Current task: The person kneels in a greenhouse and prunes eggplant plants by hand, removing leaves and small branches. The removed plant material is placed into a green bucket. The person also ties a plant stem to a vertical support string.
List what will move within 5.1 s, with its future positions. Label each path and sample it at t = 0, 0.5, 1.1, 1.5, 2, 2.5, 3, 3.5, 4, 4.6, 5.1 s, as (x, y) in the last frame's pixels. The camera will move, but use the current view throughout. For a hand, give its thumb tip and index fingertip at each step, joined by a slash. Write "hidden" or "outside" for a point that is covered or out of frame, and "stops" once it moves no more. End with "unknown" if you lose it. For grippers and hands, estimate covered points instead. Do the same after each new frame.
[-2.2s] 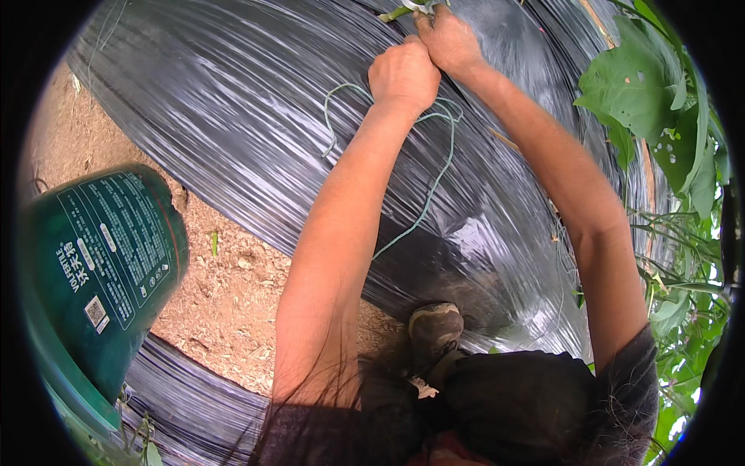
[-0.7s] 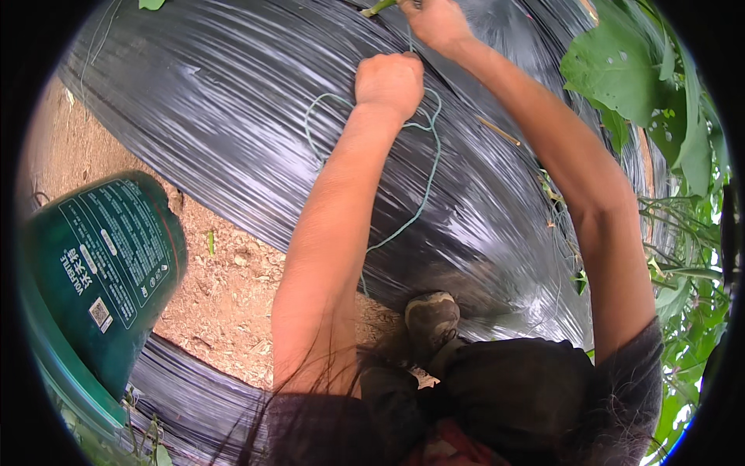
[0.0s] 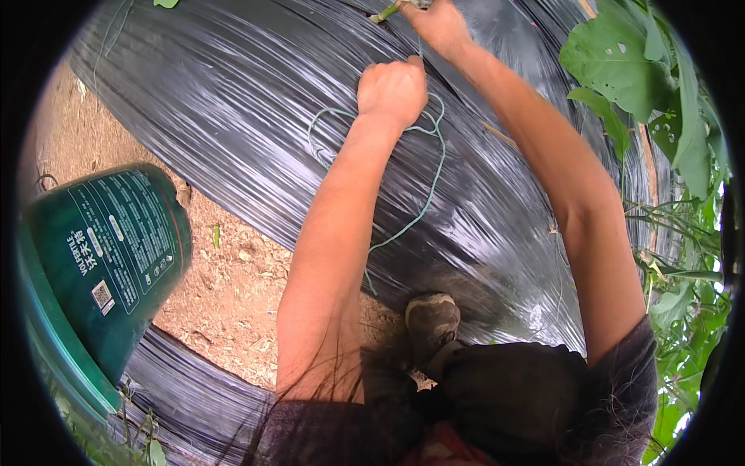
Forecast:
teal support string: (424, 96) (405, 108) (324, 159) (313, 148) stops
small two-leaf sprig: hidden hidden hidden hidden hidden hidden (483, 90) (232, 87) stops
left hand: (417, 77)/(407, 78) (404, 109)/(396, 100) (326, 166)/(315, 162) (314, 157)/(305, 152) stops
right hand: (412, 2)/outside (430, 33)/(438, 37) (467, 11)/(463, 12) outside outside outside (436, 45)/(440, 21) unknown

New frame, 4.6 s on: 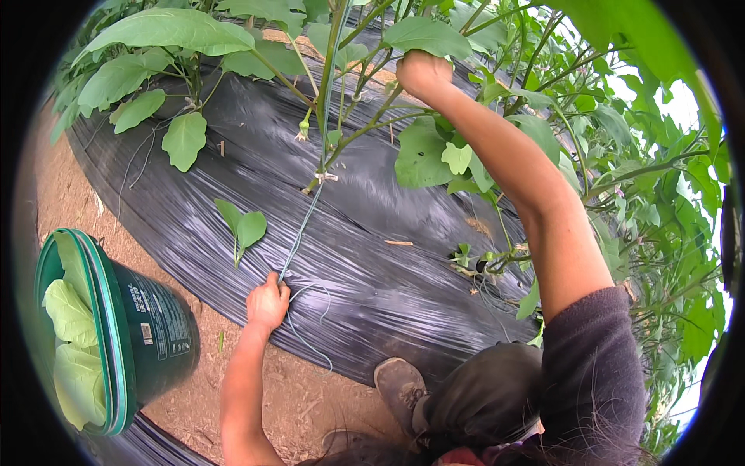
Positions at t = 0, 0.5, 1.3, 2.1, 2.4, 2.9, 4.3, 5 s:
right hand: (404, 63)/(410, 64) (440, 62)/(440, 64) (449, 96)/(451, 88) (442, 88)/(441, 86) (441, 88)/(440, 80) (439, 88)/(439, 86) (409, 72)/(409, 72) (413, 43)/(404, 46)

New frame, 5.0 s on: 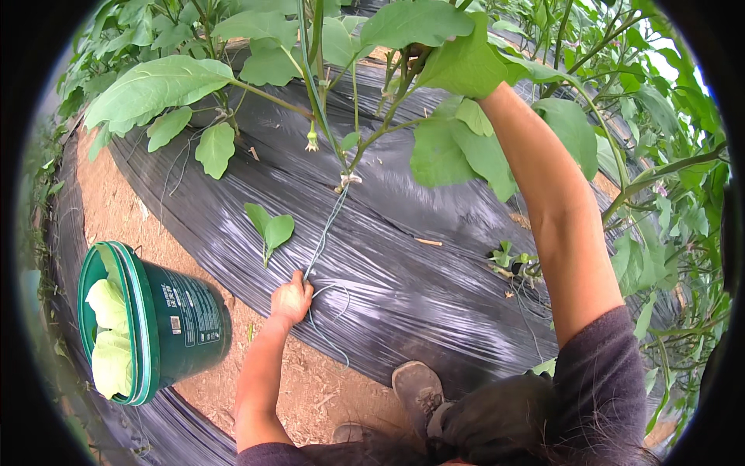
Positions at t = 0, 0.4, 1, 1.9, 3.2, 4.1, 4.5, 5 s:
teal support string: (306, 277) (306, 278) (309, 275) (355, 257) stops
small two-leaf sprig: (270, 231) (270, 231) (270, 231) (270, 231) (270, 231) (89, 290) hidden hidden
long leafy eggplant shoot: (456, 64) (461, 87) (437, 73) (352, 150) (95, 332) (109, 294) stops
left hand: (307, 283)/(298, 281) (308, 282)/(300, 280) (312, 281)/(302, 278) (317, 269)/(327, 271) (173, 377)/(177, 374) outside outside outside
right hand: (421, 31)/(414, 35) (421, 36)/(415, 45) (456, 13)/(457, 29) (343, 376)/(349, 372) (291, 319)/(276, 312) (135, 329)/(122, 301) (283, 72)/(286, 69) (346, 24)/(351, 21)

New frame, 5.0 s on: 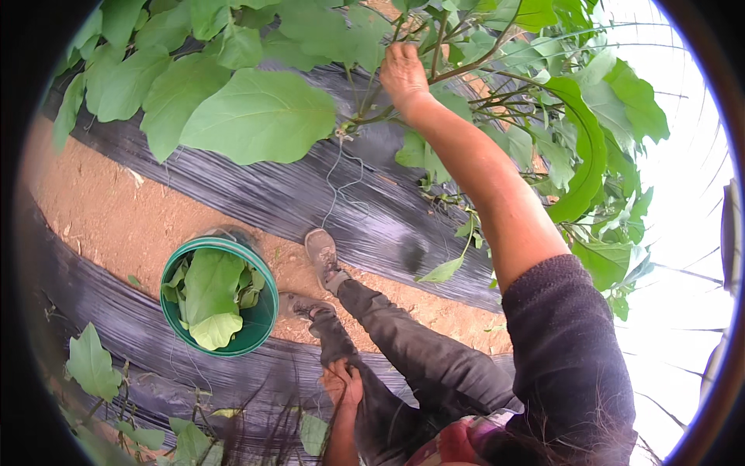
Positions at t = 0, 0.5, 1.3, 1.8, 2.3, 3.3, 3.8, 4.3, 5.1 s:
small pale green shoot: hidden hidden hidden hidden hidden hidden (378, 126) (254, 294) (247, 290)
left hand: (352, 369)/(346, 362) (357, 372)/(350, 365) (360, 371)/(354, 365) (358, 371)/(353, 365) (357, 370)/(351, 365) (358, 372)/(352, 367) (357, 372)/(351, 367) (355, 371)/(349, 366) (336, 363)/(331, 357)
right hand: (397, 75)/(398, 65) (393, 84)/(395, 78) (409, 82)/(411, 78) (405, 69)/(415, 75) (414, 52)/(428, 56) (403, 71)/(411, 76) (318, 128)/(326, 119) (278, 308)/(276, 295) (447, 194)/(440, 180)

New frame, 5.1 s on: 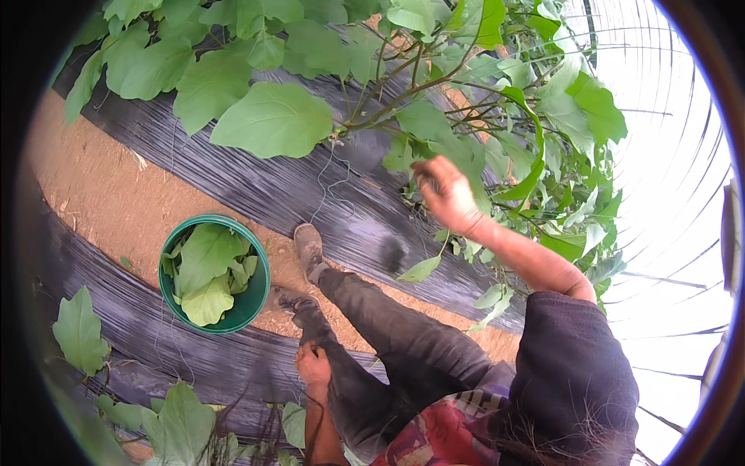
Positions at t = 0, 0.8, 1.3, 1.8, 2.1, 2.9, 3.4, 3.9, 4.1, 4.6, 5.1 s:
green plastic bucket: (214, 273) (214, 273) (214, 273) (214, 273) (214, 273) (214, 273) (214, 273) (214, 273) (213, 274) (143, 216) (67, 168)
long leafy eggplant shoot: (207, 256) (207, 256) (207, 256) (207, 256) (207, 256) (207, 256) (207, 256) (207, 256) (200, 258) (129, 188) (56, 150)
small pale green shoot: (239, 277) (239, 277) (239, 277) (239, 277) (239, 277) (239, 277) (239, 277) (239, 277) (238, 271) (176, 232) (88, 164)
left hand: (319, 349)/(314, 344) (323, 355)/(318, 350) (325, 358)/(321, 353) (325, 358)/(321, 352) (326, 357)/(321, 352) (324, 357)/(320, 352) (325, 351)/(318, 346) (238, 327)/(239, 327) (227, 318)/(233, 321) (162, 304)/(174, 305) (81, 235)/(90, 234)
right hand: (423, 182)/(417, 170) (499, 117)/(498, 116) (501, 112)/(505, 108) (499, 94)/(501, 90) (493, 90)/(489, 87) (490, 114)/(480, 116) (472, 127)/(470, 131) (329, 171)/(324, 163) (328, 166)/(322, 159) (262, 80)/(255, 77) (299, 13)/(291, 9)

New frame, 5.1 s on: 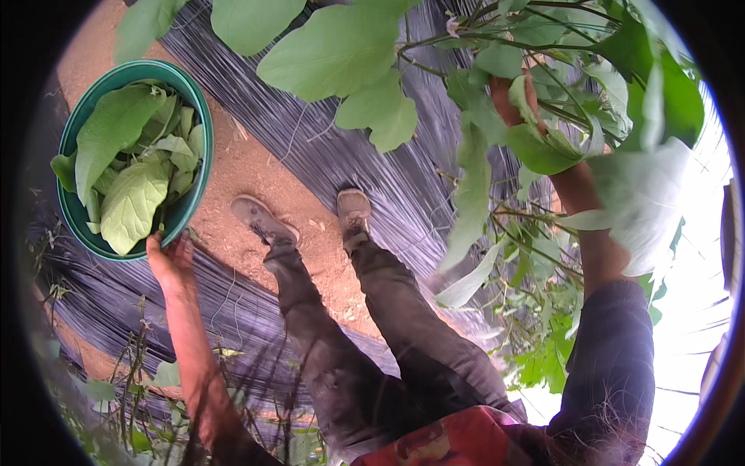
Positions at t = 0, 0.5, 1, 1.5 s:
green plastic bucket: (136, 160) (133, 175) (126, 172) (100, 160)
long leafy eggplant shoot: (112, 132) (108, 158) (104, 153) (72, 133)
small pale green shoot: (175, 149) (158, 163) (165, 155) (150, 138)
light green eggplant leaf: (538, 137) (544, 144) (335, 59) (118, 149)
left hand: (155, 234)/(165, 229) (156, 247)/(169, 245) (166, 242)/(177, 234) (135, 242)/(147, 230)
right hand: (517, 78)/(512, 65) (497, 88)/(502, 90) (266, 175)/(257, 172) (171, 236)/(162, 210)

